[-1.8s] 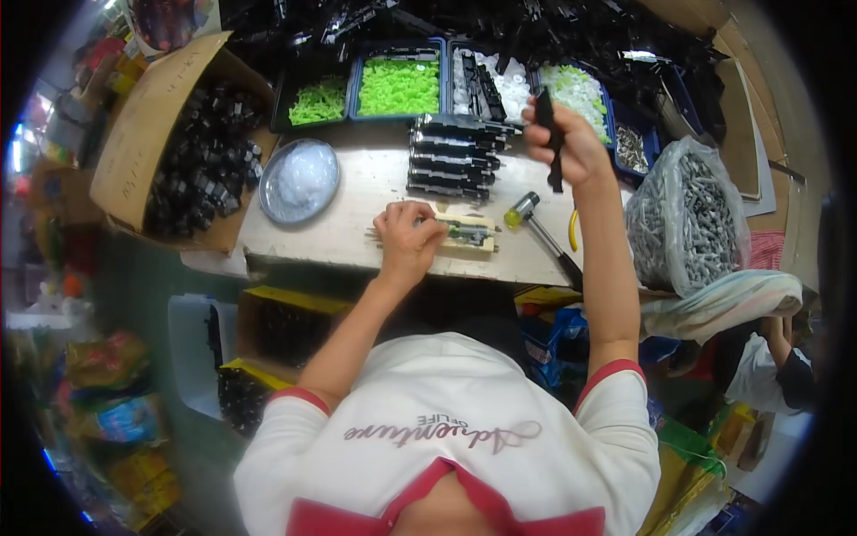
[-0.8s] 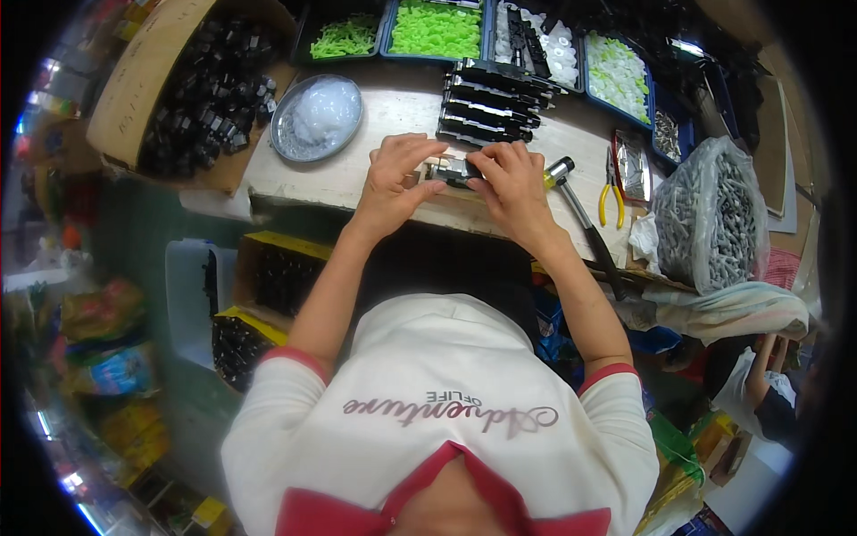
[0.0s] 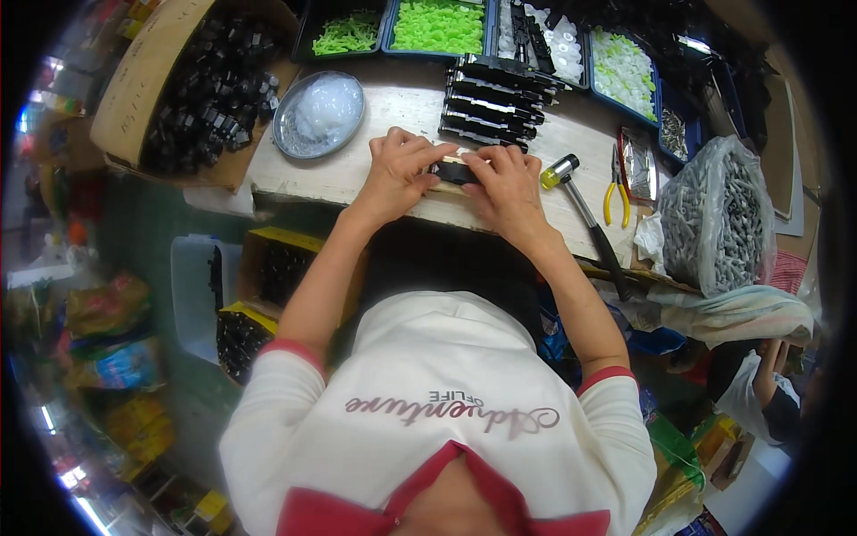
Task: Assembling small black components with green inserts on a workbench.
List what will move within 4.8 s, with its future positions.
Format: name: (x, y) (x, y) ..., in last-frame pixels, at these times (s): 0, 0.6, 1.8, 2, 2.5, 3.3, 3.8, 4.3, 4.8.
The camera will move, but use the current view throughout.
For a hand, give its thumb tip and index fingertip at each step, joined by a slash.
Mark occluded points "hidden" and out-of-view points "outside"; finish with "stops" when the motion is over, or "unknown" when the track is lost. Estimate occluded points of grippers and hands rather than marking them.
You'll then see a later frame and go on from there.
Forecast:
long black plastic casing: (454, 172) (482, 177) (482, 177) (482, 177) (482, 177) (482, 177) (476, 174) (483, 155) (450, 177)
yellow and black mallet: (589, 221) (586, 219) (556, 220) (570, 214) (557, 219) (533, 173) (536, 181) (587, 218) (587, 218)
yellow-handled pliers: (616, 190) (616, 190) (616, 190) (616, 190) (616, 190) (616, 190) (616, 190) (622, 171) (617, 191)
left hand: (433, 180)/(454, 150) (433, 181)/(475, 176) (448, 184)/(472, 173) (447, 184)/(472, 172) (446, 180)/(473, 169) (460, 210)/(476, 191) (476, 221)/(490, 207) (472, 175)/(496, 158) (437, 162)/(455, 143)
right hand: (473, 187)/(470, 160) (570, 198)/(577, 184) (526, 195)/(536, 196) (532, 188)/(541, 187) (526, 193)/(535, 192) (497, 152)/(499, 144) (509, 159)/(508, 148) (600, 182)/(603, 180) (612, 189)/(620, 196)

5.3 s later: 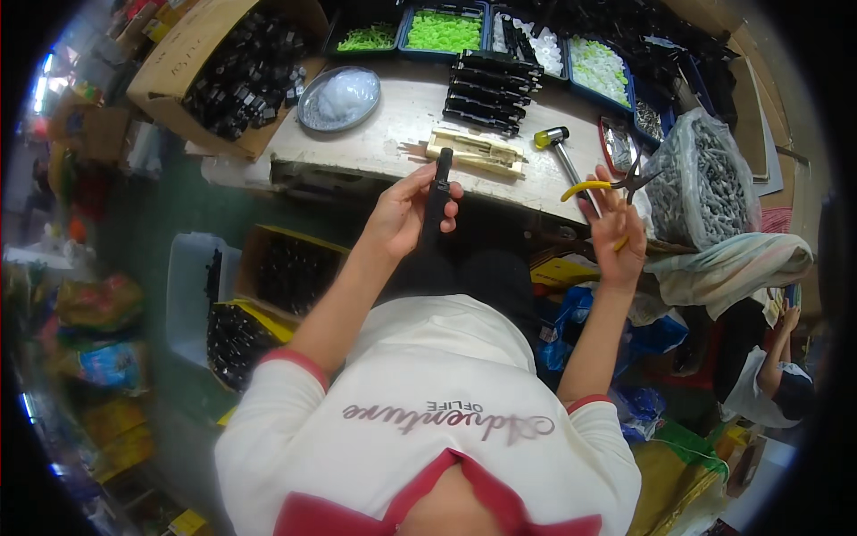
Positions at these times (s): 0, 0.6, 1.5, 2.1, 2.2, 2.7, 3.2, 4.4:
long black plastic casing: (437, 198) (429, 228) (418, 256) (344, 258) (306, 253) hidden hidden hidden
yellow-handled pliers: (619, 192) (492, 238) (470, 244) (473, 228) (475, 231) (474, 247) (490, 240) (474, 235)
assembled black component: hidden hidden hidden hidden hidden hidden (512, 57) (413, 245)
left hand: (428, 169)/(450, 163) (435, 216)/(444, 203) (429, 229)/(438, 225) (352, 236)/(350, 231) (318, 239)/(303, 230) (417, 100)/(417, 89) (511, 62)/(518, 47) (434, 217)/(440, 220)
right hand: (631, 203)/(619, 213) (488, 254)/(486, 247) (472, 262)/(483, 254) (475, 245)/(483, 239) (477, 246)/(487, 242) (480, 263)/(488, 255) (489, 260)/(499, 257) (476, 253)/(487, 248)

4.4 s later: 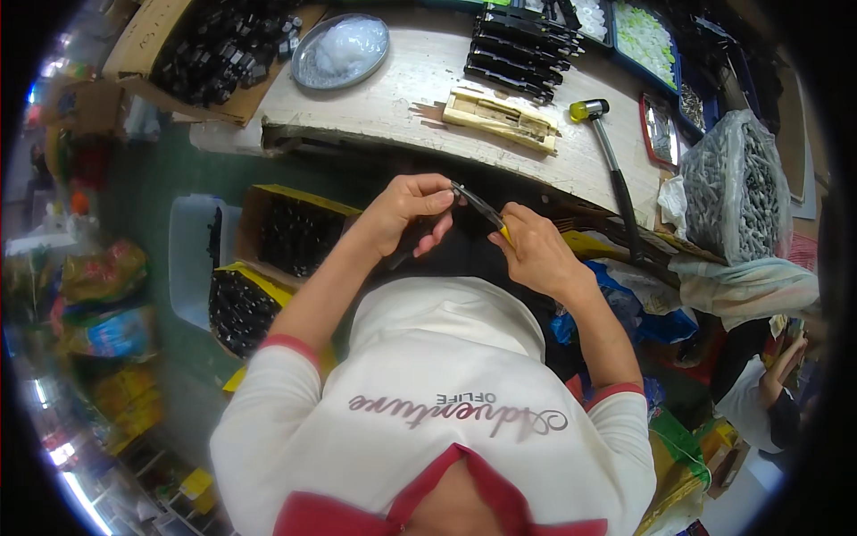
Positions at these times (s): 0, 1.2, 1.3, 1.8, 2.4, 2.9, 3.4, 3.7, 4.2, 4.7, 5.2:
yellow-handled pliers: (494, 220) (487, 224) (491, 226) (497, 226) (526, 189) (511, 192) (503, 217) (481, 208) (500, 215) (496, 220) (515, 186)
assembled black component: hidden hidden hidden (546, 38) (457, 132) (459, 170) (430, 221) (384, 230) hidden hidden hidden
assembled black component: hidden hidden hidden hidden hidden hidden hidden hidden hidden (529, 29) (445, 133)
left hand: (448, 195)/(456, 197) (431, 64)/(435, 66) (508, 7)/(502, 6) (553, 53)/(559, 34) (476, 95)/(486, 88) (475, 162)/(474, 145) (456, 188)/(465, 202) (392, 188)/(402, 199) (351, 146)/(357, 152) (547, 46)/(560, 32) (454, 96)/(464, 83)
right hand: (494, 237)/(507, 232) (496, 239)/(505, 231) (497, 243)/(506, 235) (501, 242)/(509, 236) (517, 205)/(518, 191) (504, 208)/(508, 193) (504, 237)/(520, 234) (486, 229)/(500, 222) (500, 233)/(512, 225) (496, 239)/(507, 230) (506, 205)/(508, 195)

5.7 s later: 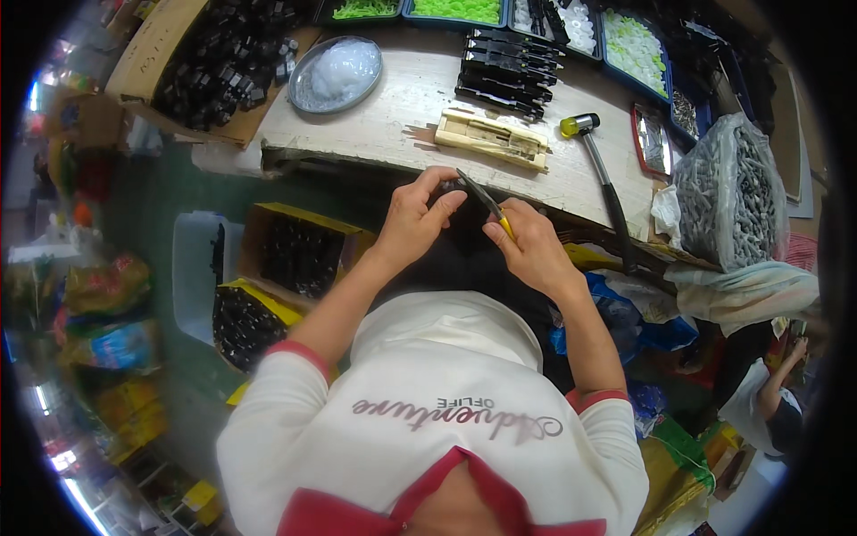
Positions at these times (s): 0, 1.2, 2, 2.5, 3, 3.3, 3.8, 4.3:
yellow-handled pliers: (495, 210) (477, 235) (496, 239) (509, 218) (490, 205) (490, 225) (477, 226) (494, 225)
assembled black component: (446, 194) (297, 260) hidden hidden hidden hidden hidden hidden
assembled black component: hidden hidden (520, 52) (449, 74) (443, 192) (422, 234) (313, 245) hidden
left hand: (459, 194)/(459, 179) (310, 261)/(291, 253) (511, 72)/(518, 55) (460, 58)/(464, 34) (456, 189)/(453, 172) (450, 203)/(456, 213) (317, 213)/(323, 215) (359, 156)/(367, 163)
right hand: (488, 227)/(497, 221) (479, 254)/(496, 245) (496, 259)/(508, 249) (505, 239)/(513, 231) (483, 222)/(489, 212) (487, 243)/(496, 235) (475, 246)/(487, 237) (496, 241)/(510, 235)

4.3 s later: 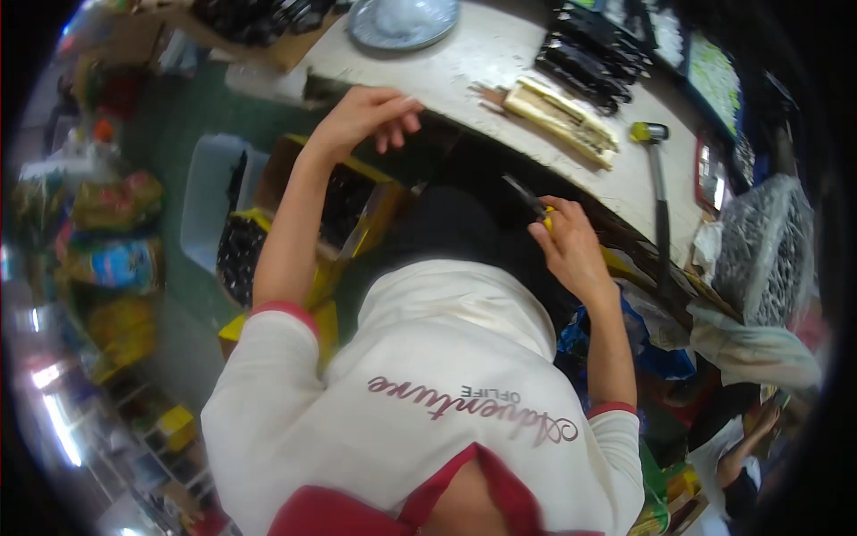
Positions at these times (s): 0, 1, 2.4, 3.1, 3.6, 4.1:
yellow-handled pliers: (538, 209) (564, 176) (542, 212) (544, 221) (566, 188) (550, 198)
assembled black component: hidden hidden hidden (593, 40) (506, 114) (505, 168)
left hand: (409, 105)/(416, 114) (514, 123)/(522, 105) (374, 150)/(373, 140) (612, 68)/(629, 57) (535, 81)/(542, 66) (519, 164)/(523, 150)
right hand: (538, 226)/(552, 223) (555, 195)/(558, 183) (537, 228)/(554, 227) (540, 239)/(554, 238) (558, 205)/(561, 197) (543, 212)/(550, 210)

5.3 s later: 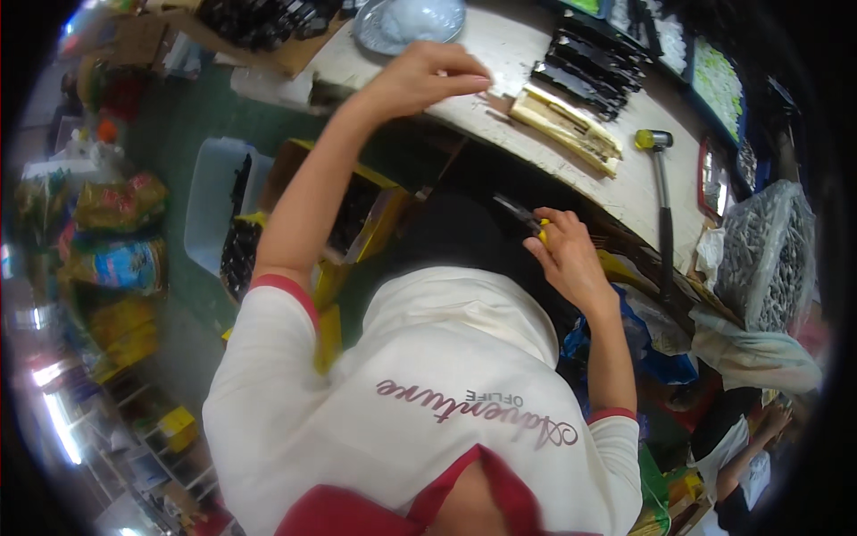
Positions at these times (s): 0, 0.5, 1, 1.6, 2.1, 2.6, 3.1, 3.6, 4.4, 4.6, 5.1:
yellow-handled pliers: (533, 221) (544, 227) (555, 194) (539, 211) (508, 223) (518, 224) (528, 232) (536, 236) (551, 195) (549, 207) (531, 224)
assembled black component: (578, 87) (566, 86) (489, 155) (496, 184) (435, 235) (326, 206) hidden hidden hidden hidden hidden
assembled black component: hidden hidden hidden hidden hidden hidden hidden (591, 50) (508, 169) (506, 179) (460, 227)
left hand: (481, 90)/(485, 88) (578, 102)/(587, 90) (504, 122)/(510, 113) (507, 184)/(505, 163) (457, 199)/(466, 210) (326, 187)/(331, 194) (421, 89)/(435, 102) (601, 76)/(605, 73) (525, 170)/(524, 151) (521, 176)/(519, 163) (494, 198)/(498, 212)
right hand: (532, 242)/(548, 240) (541, 247)/(557, 248) (545, 214)/(552, 206) (530, 226)/(540, 223) (510, 249)/(526, 240) (515, 243)/(535, 242) (528, 249)/(542, 243) (532, 254)/(546, 248) (542, 212)/(547, 200) (541, 221)/(551, 219) (530, 246)/(547, 245)

